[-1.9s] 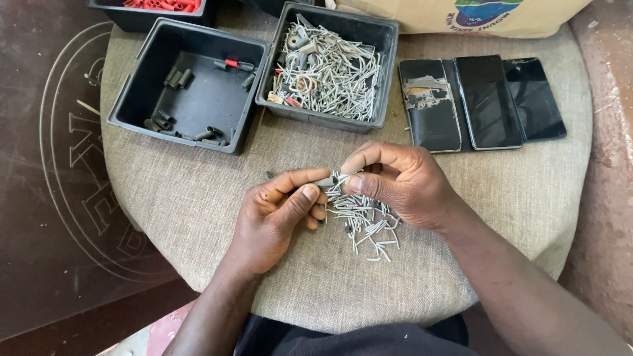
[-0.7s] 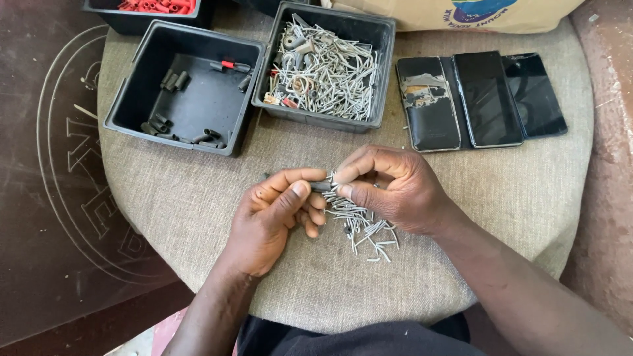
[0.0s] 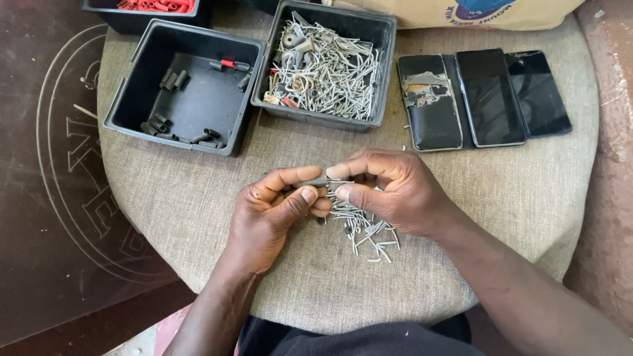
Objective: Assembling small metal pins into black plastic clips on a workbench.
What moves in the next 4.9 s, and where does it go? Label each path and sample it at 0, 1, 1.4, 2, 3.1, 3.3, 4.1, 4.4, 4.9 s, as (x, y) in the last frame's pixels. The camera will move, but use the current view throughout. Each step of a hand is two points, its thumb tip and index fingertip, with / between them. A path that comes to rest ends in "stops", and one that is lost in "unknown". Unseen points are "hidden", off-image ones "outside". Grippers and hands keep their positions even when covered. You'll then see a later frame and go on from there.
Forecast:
left hand: (314, 193)/(318, 172) (314, 194)/(321, 173) (316, 196)/(322, 176) (305, 187)/(313, 165) (301, 184)/(309, 162) stops
right hand: (339, 191)/(331, 176) (353, 188)/(329, 172) (349, 187)/(327, 166) (367, 168)/(356, 164) (355, 192)/(351, 191) (338, 199)/(338, 196) (334, 199)/(341, 201) stops

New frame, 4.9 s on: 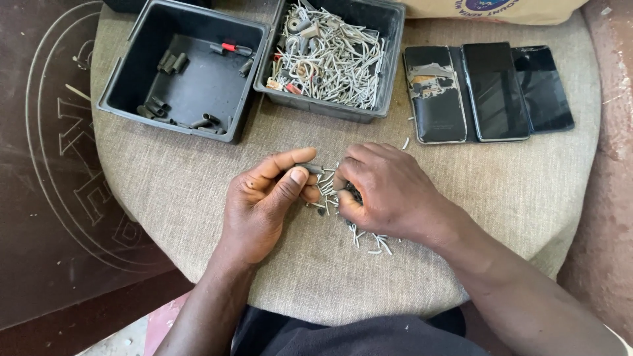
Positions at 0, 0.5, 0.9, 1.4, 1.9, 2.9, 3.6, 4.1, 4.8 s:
right hand: (340, 188)/(347, 190) (350, 167)/(339, 169) (341, 166)/(331, 163) (348, 161)/(329, 154) (344, 190)/(337, 185) (349, 181)/(347, 184) (335, 185)/(340, 184) (340, 188)/(349, 191) (348, 167)/(346, 167)

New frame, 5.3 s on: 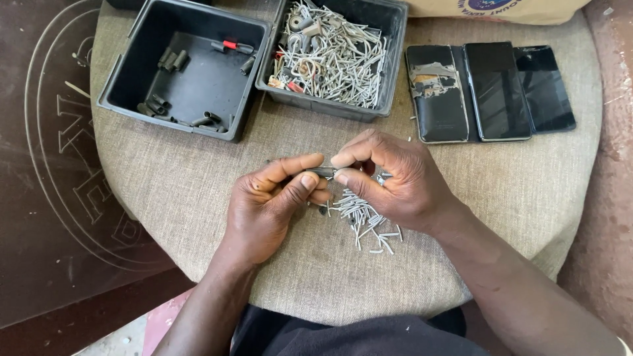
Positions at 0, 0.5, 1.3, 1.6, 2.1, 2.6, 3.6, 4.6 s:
black tubular plastic clip: (320, 172) (312, 166) (320, 171) (321, 172) (319, 170) (326, 173) (342, 217) (305, 168)
small silver metal pin: hidden (349, 173) (338, 173) (337, 174) (335, 173) (341, 173) hidden hidden
left hand: (314, 180)/(319, 156) (305, 172)/(311, 150) (314, 178)/(319, 155) (315, 179)/(321, 157) (309, 174)/(321, 151) (316, 184)/(324, 161) (331, 240)/(331, 217) (293, 169)/(297, 154)
right hand: (341, 169)/(337, 165) (353, 171)/(345, 168) (346, 171)/(339, 168) (344, 171)/(338, 164) (342, 171)/(333, 165) (345, 173)/(335, 165) (357, 205)/(341, 201) (379, 195)/(374, 191)

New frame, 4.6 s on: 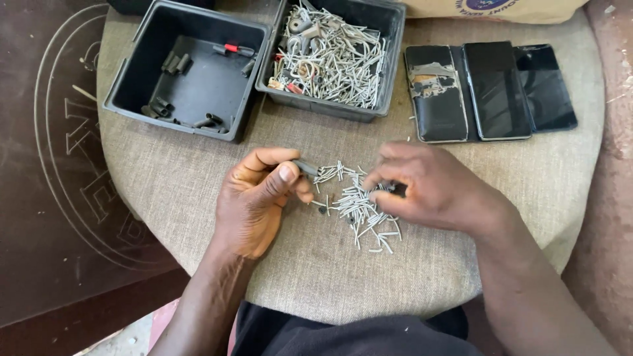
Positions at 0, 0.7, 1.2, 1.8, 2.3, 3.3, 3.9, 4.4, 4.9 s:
black tubular plastic clip: (305, 168) (302, 164) (313, 169) (311, 168) (316, 168) (316, 168) (320, 174) (324, 177) (326, 173)
small silver metal pin: hidden (361, 183) (330, 173) (325, 174) (332, 171) (333, 170) (334, 178) stops
left hand: (293, 169)/(297, 155) (290, 164)/(295, 150) (301, 169)/(301, 155) (300, 167)/(301, 151) (304, 172)/(303, 155) (304, 167)/(305, 152) (309, 171)/(310, 155) (311, 177)/(312, 161) (310, 171)/(310, 154)
right hand: (379, 194)/(374, 191) (369, 184)/(370, 190) (345, 178)/(335, 176) (336, 174)/(328, 171) (343, 168)/(334, 165) (341, 169)/(338, 166) (336, 181)/(336, 176) (336, 184)/(326, 174) (345, 179)/(329, 164)

